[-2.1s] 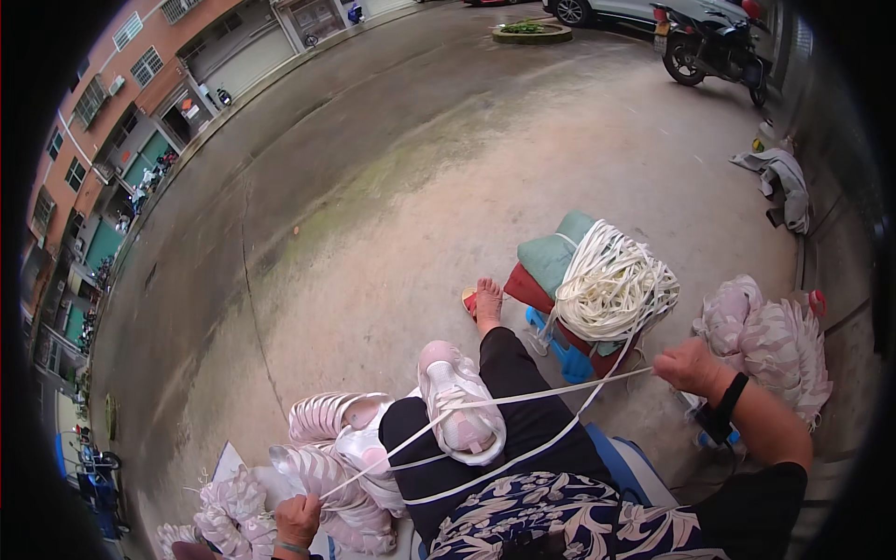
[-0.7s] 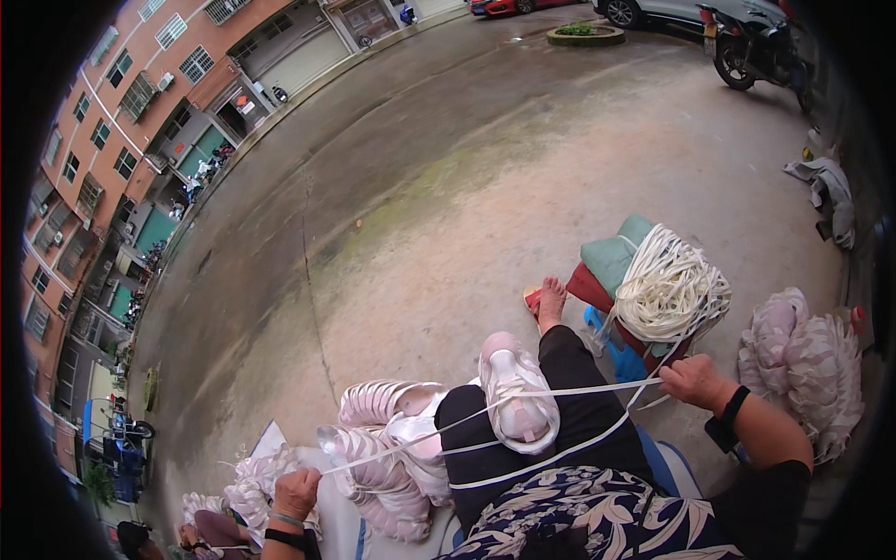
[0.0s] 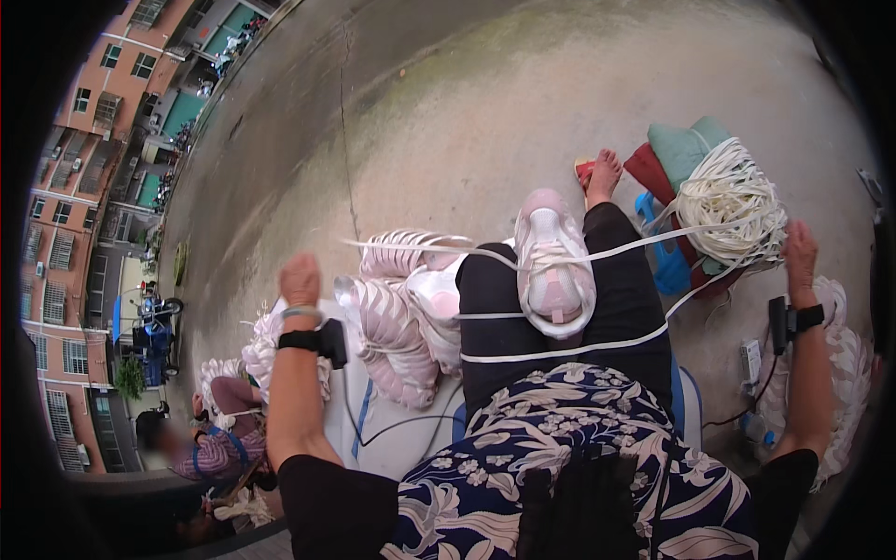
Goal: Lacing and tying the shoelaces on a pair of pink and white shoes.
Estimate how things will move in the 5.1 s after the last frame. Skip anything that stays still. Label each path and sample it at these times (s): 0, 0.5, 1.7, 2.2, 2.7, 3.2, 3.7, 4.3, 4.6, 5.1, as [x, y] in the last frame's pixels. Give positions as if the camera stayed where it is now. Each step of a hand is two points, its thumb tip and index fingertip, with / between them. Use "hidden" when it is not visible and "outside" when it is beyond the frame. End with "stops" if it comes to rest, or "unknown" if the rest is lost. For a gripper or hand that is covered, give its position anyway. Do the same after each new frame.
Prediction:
pink and white shoe upper: [553, 265] [557, 265] [557, 266] [558, 265] [564, 262] [559, 260] [556, 247] [559, 264] [550, 246] [552, 254]
left hand: [309, 255]/[309, 267] [525, 270]/[524, 288] [517, 264]/[517, 268] [521, 263]/[521, 260] [531, 260]/[519, 251] [542, 291]/[530, 270] [533, 281]/[531, 269] [534, 285]/[528, 271] [591, 296]/[592, 279] [599, 334]/[601, 331]
right hand: [785, 220]/[782, 227] [593, 275]/[594, 282] [582, 253]/[584, 252] [577, 259]/[587, 249] [586, 259]/[594, 253] [578, 285]/[582, 266] [542, 280]/[545, 279] [611, 291]/[614, 295] [661, 324]/[663, 320] [622, 325]/[625, 321]

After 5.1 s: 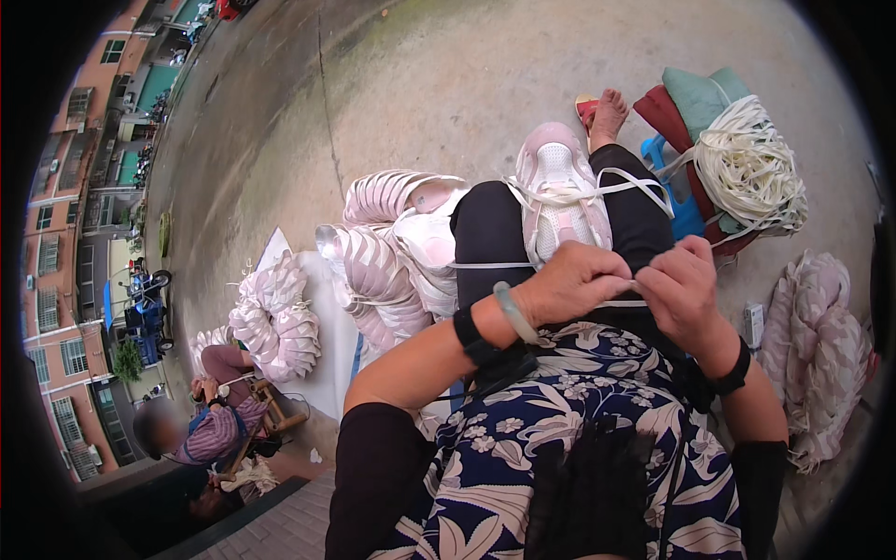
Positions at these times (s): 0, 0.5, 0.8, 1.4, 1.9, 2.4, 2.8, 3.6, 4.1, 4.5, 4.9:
left hand: [621, 292]/[622, 289] [548, 241]/[547, 231] [544, 236]/[541, 229] [554, 229]/[553, 221] [560, 224]/[558, 215] [557, 219]/[552, 200] [562, 212]/[560, 199] [464, 187]/[471, 183] [536, 222]/[531, 216] [535, 232]/[527, 224] [536, 231]/[547, 214]
right hand: [648, 284]/[652, 280] [588, 243]/[584, 220] [583, 236]/[579, 213] [587, 228]/[579, 207] [582, 223]/[577, 210] [601, 203]/[601, 198] [660, 220]/[659, 206] [674, 237]/[668, 227] [776, 275]/[779, 266] [788, 247]/[789, 238] [728, 256]/[726, 245]

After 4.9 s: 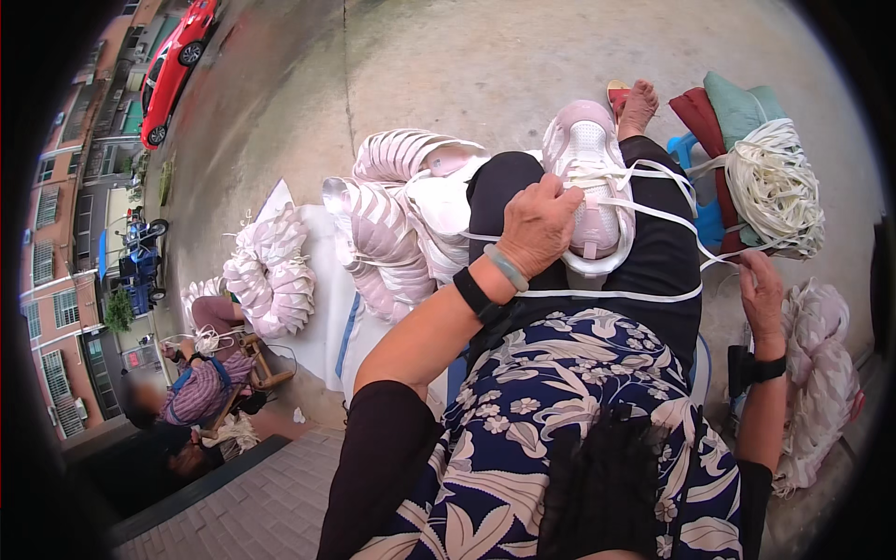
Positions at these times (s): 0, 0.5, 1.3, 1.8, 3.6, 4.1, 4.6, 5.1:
pink and white shoe upper: [591, 188] [592, 189] [593, 186] [593, 187] [618, 186] [665, 171] [675, 161] [678, 164]
white shoelace: [598, 178] [602, 182] [602, 179] [601, 177] [626, 188] [679, 189] [689, 184] [691, 181]
stack of pink and white shoe uppers: [441, 214] [441, 214] [441, 214] [441, 214] [442, 227] [457, 225] [463, 223] [470, 199]
left hand: [566, 209]/[580, 193] [567, 214]/[569, 209] [575, 204]/[563, 205] [562, 197]/[555, 189] [421, 235]/[413, 233] [439, 274]/[434, 282] [501, 273]/[504, 268] [478, 241]/[474, 238]
right hand: [746, 268]/[746, 257] [658, 234]/[655, 209] [644, 205]/[651, 214] [698, 232]/[709, 253] [643, 193]/[649, 169] [695, 189]/[695, 166] [706, 188]/[712, 167] [701, 185]/[705, 163]

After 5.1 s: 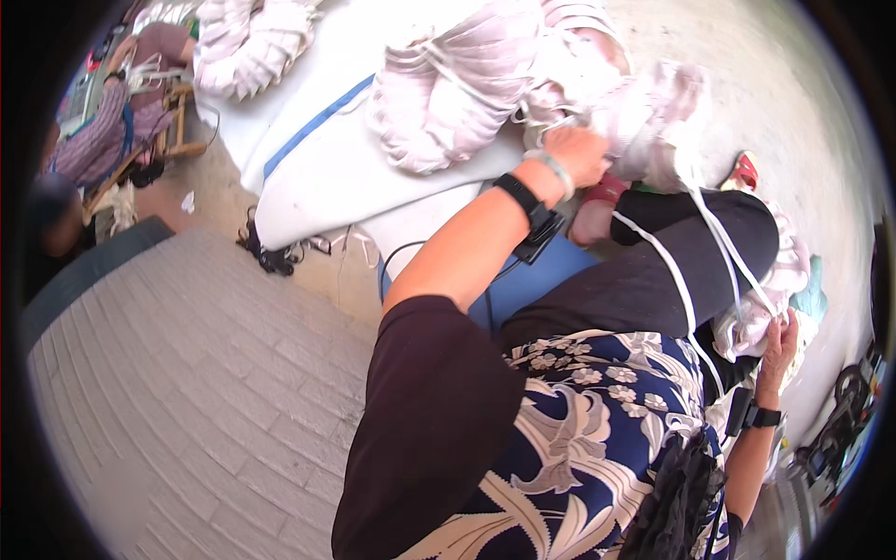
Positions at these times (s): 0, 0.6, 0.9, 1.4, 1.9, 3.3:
pink and white shoe upper: [773, 287] [759, 269] [768, 274] [761, 271] [753, 262] [759, 270]
white shoelace: [769, 305] [774, 280] [770, 274] [761, 273] [763, 271] [770, 284]
stack of pink and white shoe uppers: [637, 123] [725, 157] stops
left hand: [606, 164]/[599, 154] [752, 262]/[763, 254] [753, 278]/[771, 270] [749, 278]/[765, 271] [750, 247]/[764, 245] [758, 245]/[759, 242]
right hand: [775, 320]/[784, 308] [770, 299]/[775, 291] [772, 280]/[776, 278] [768, 276]/[761, 276] [767, 274]/[762, 274] [763, 310]/[756, 309]

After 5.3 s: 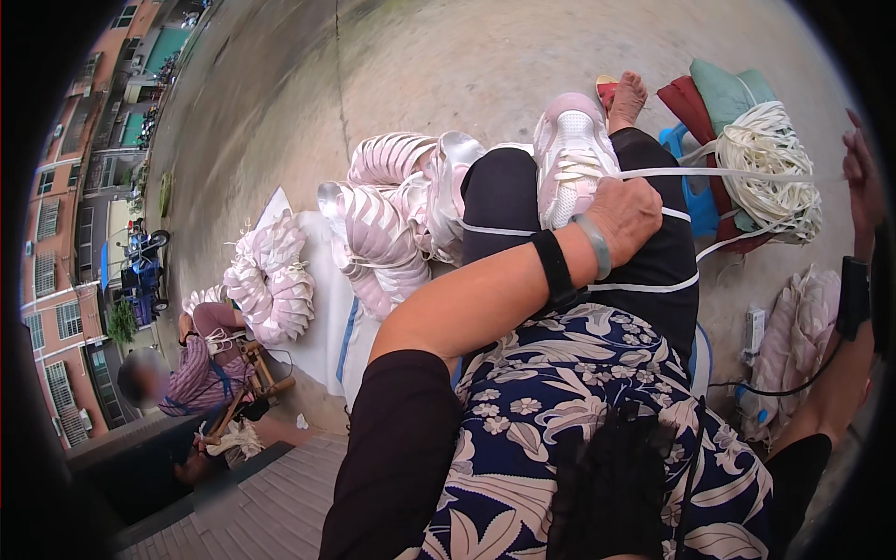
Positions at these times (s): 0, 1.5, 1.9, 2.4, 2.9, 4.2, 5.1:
pink and white shoe upper: [575, 165] [582, 194] [585, 223] [581, 179] stops
white shoelace: [595, 171] [600, 152] [636, 136] [593, 171] [590, 174] [591, 184] [584, 185]
left hand: [641, 215]/[642, 208] [591, 86]/[593, 106] [638, 115]/[639, 120] [565, 204]/[565, 190] [566, 198]/[567, 184] [515, 188]/[511, 187] [523, 199]/[524, 194]

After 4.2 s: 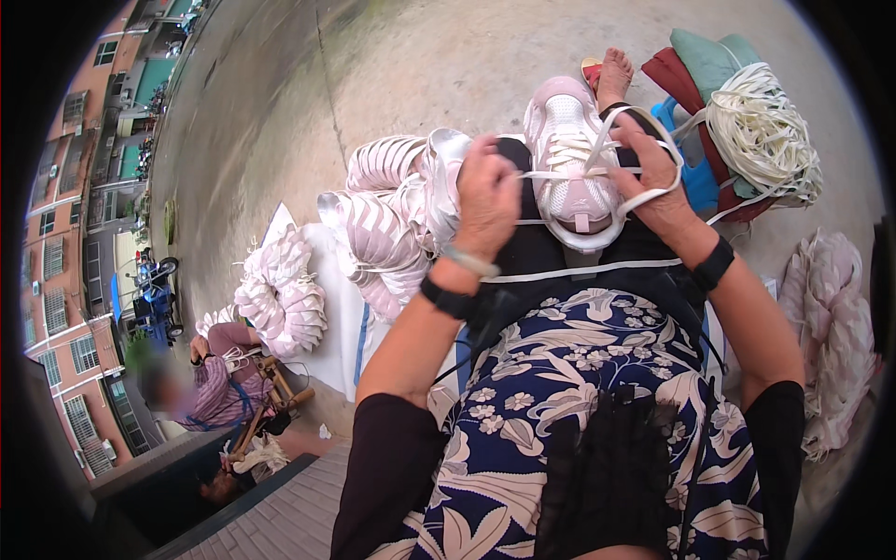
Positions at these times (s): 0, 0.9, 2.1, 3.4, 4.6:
left hand: [506, 177]/[501, 177] [515, 188]/[516, 182] [328, 220]/[328, 223] [439, 130]/[449, 153] [518, 179]/[530, 189]
right hand: [620, 168]/[617, 123] [643, 177]/[638, 154] [807, 228]/[805, 214] [605, 153]/[601, 155] [612, 160]/[609, 153]

